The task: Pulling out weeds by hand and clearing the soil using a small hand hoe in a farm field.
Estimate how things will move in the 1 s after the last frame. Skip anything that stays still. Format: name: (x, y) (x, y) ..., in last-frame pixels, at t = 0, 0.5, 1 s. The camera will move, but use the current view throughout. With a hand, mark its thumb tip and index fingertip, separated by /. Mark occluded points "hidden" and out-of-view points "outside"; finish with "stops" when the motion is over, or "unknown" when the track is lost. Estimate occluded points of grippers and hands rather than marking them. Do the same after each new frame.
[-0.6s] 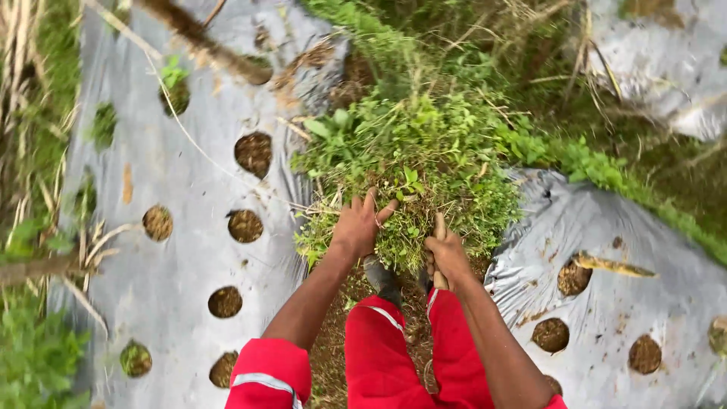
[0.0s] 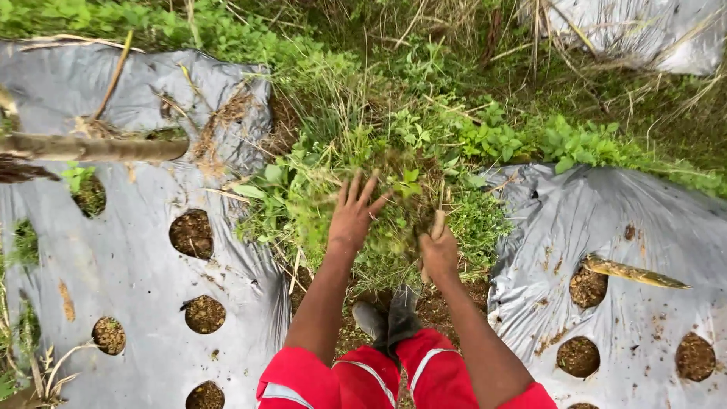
small hand hoe with wooden handle: (437, 227) (459, 254) (440, 244)
left hand: (355, 223)/(391, 191) (341, 249)/(373, 213) (348, 268)/(366, 238)
right hand: (423, 237)/(426, 233) (443, 274)/(453, 271) (427, 273)/(435, 266)

